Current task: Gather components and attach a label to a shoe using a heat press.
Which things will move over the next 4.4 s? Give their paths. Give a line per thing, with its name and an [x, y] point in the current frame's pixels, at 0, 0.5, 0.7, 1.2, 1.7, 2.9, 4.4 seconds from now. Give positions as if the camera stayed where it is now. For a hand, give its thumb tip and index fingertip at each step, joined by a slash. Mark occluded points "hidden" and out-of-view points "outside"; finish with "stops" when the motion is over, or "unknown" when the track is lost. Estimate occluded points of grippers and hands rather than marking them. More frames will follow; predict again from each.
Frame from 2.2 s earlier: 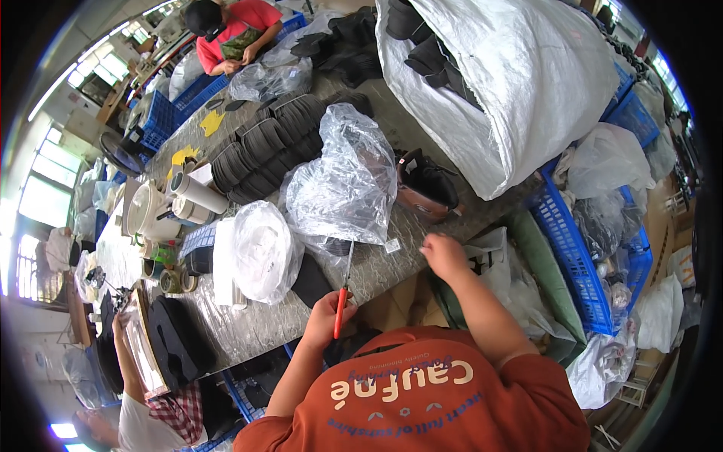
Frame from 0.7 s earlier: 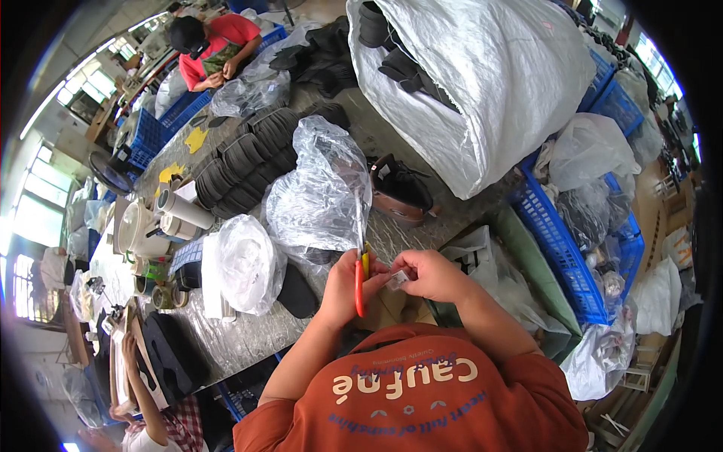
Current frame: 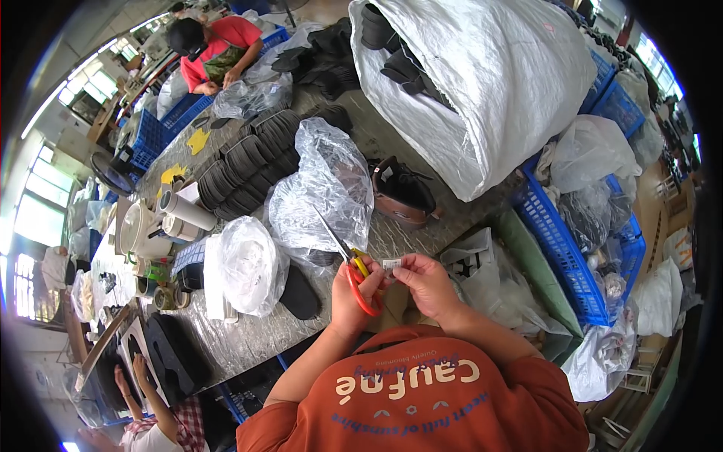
red and yellow scissors: [349, 258] [382, 285] [385, 283] [387, 281] [385, 281] [379, 290] [379, 293]
small white label: [392, 267] [421, 243] [421, 248] [421, 252] [419, 253] hidden [404, 251]
left hand: [380, 270]/[375, 267] [381, 306]/[366, 288] [386, 304]/[370, 287] [389, 302]/[372, 294] [388, 302]/[370, 294] [384, 313]/[395, 311] [386, 316]/[395, 313]
right hand: [396, 270]/[396, 263] [425, 241]/[422, 239] [423, 244]/[420, 242] [421, 248]/[417, 246] [418, 249]/[415, 248] unknown

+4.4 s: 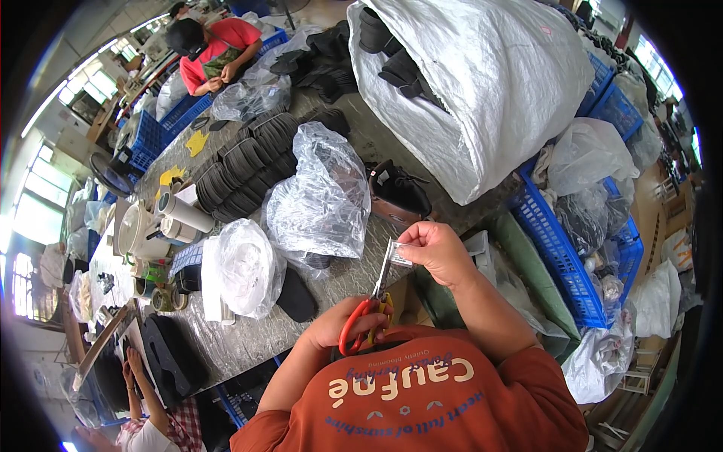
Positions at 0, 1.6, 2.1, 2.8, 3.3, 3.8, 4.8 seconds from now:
left hand: [382, 319]/[391, 316] [380, 321]/[388, 318] [381, 320]/[389, 318] [381, 320]/[388, 319] [381, 317]/[388, 319] [380, 319]/[388, 319] [381, 319]/[382, 328]

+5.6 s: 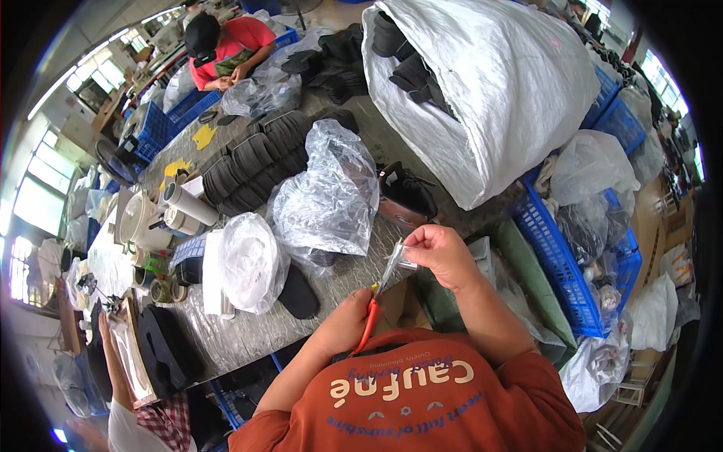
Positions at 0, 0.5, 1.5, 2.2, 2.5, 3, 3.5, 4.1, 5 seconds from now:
red and yellow scissors: [378, 292] [380, 289] [380, 291] [379, 290] [379, 289] [378, 290] [378, 291] [379, 291] [345, 255]
small white label: [407, 258] [407, 263] [407, 265] [407, 264] [406, 264] [406, 263] [406, 263] [406, 264] [385, 262]
right hand: [404, 253]/[403, 247] [404, 258]/[405, 255] [404, 258]/[405, 258] [403, 257]/[404, 255] [403, 257]/[403, 256] [403, 256]/[404, 255] [404, 256]/[404, 253] [402, 257]/[403, 256] [394, 263]/[395, 260]

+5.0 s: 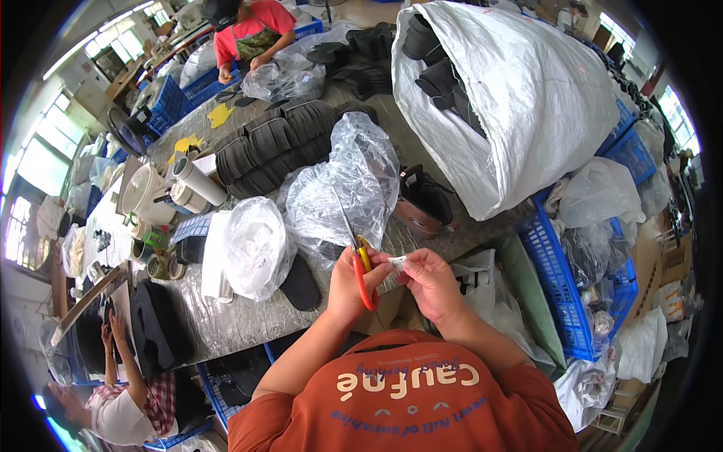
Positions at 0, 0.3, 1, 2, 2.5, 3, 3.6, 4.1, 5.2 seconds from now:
red and yellow scissors: [357, 251] [369, 253] [322, 279] [368, 272] [375, 280] [385, 284] [378, 275] [367, 254] [396, 282]
small white label: [396, 262] [393, 279] [412, 264] [401, 279] [418, 260] [421, 258] [420, 261] [412, 266] [438, 246]
left hand: [388, 266]/[377, 257] [383, 273]/[374, 262] [328, 293]/[320, 287] [392, 280]/[379, 278] [383, 294]/[369, 288] [386, 304]/[370, 295] [387, 287]/[380, 281] [395, 269]/[392, 266] [401, 303]/[382, 294]
right hand: [405, 264]/[407, 262] [402, 277]/[403, 271] [420, 264]/[422, 263] [401, 284]/[400, 282] [420, 264]/[420, 264] [421, 263]/[422, 263] [424, 262]/[424, 261] [415, 277]/[418, 271] [437, 250]/[434, 245]

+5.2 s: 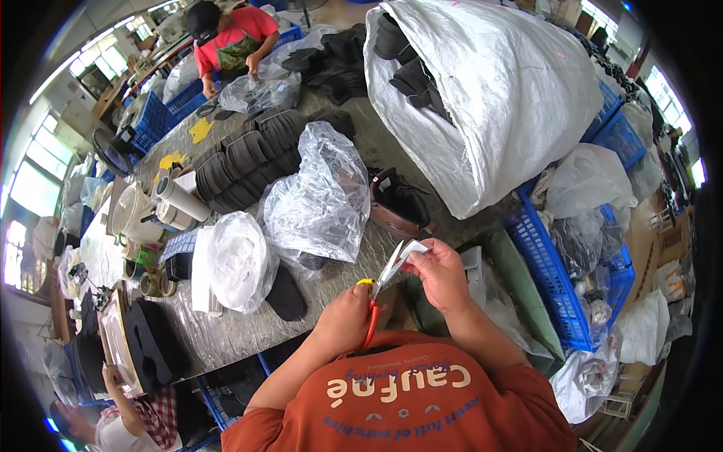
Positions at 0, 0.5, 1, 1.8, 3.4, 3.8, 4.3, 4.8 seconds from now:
red and yellow scissors: [376, 288] [376, 288] [376, 287] [377, 287] [375, 292] [374, 293] [374, 295] [330, 266]
small white label: [415, 250] [413, 252] [414, 254] [413, 253] [410, 253] [410, 253] [407, 256] [380, 282]
left hand: [382, 309]/[363, 301] [382, 307]/[361, 301] [383, 306]/[362, 301] [381, 306]/[362, 301] [379, 310]/[360, 308] [380, 311]/[361, 310] [380, 310]/[365, 309] [365, 280]/[362, 268]
right hand: [414, 254]/[411, 249] [408, 258]/[406, 254] [408, 258]/[406, 255] [408, 258]/[406, 253] [407, 261]/[402, 254] [406, 261]/[402, 254] [405, 263]/[403, 256] [395, 276]/[383, 271]

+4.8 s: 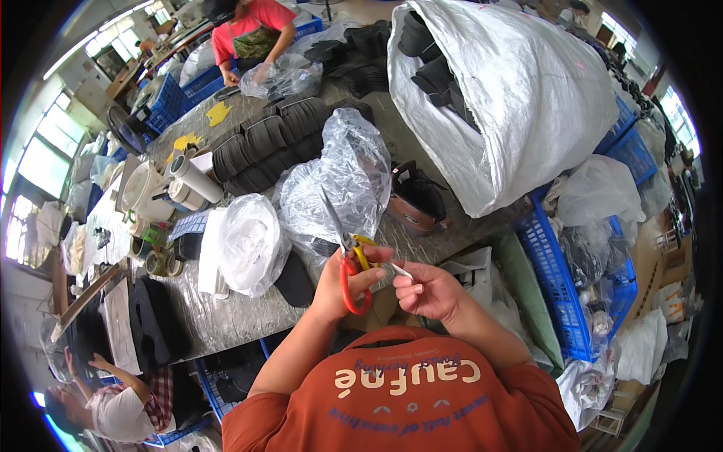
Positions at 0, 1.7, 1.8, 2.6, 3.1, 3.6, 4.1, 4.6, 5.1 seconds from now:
red and yellow scissors: [348, 251] [159, 197] [162, 195] [160, 194] [160, 194] [160, 194] [160, 194] [160, 194] hidden
small white label: [394, 272] [417, 208] [421, 209] [428, 199] [405, 250] [367, 325] [296, 381] [288, 399] [289, 432]
brown leather shoe: [417, 200] [417, 200] [417, 200] [417, 200] [419, 228] [367, 335] [317, 391] [311, 407] [314, 431]
left hand: [380, 269]/[377, 257] [154, 193]/[163, 192] [156, 192]/[166, 191] [154, 213]/[155, 211] [321, 294]/[319, 288] [340, 321]/[321, 320] [286, 381]/[282, 378] [290, 405]/[288, 402] [288, 439]/[287, 437]
right hand: [410, 268]/[398, 261] [419, 211]/[420, 207] [422, 212]/[423, 207] [435, 204]/[439, 200] [445, 225]/[444, 223] [380, 318]/[381, 314] [300, 380]/[303, 379] [292, 398]/[291, 397] [295, 424]/[284, 429]

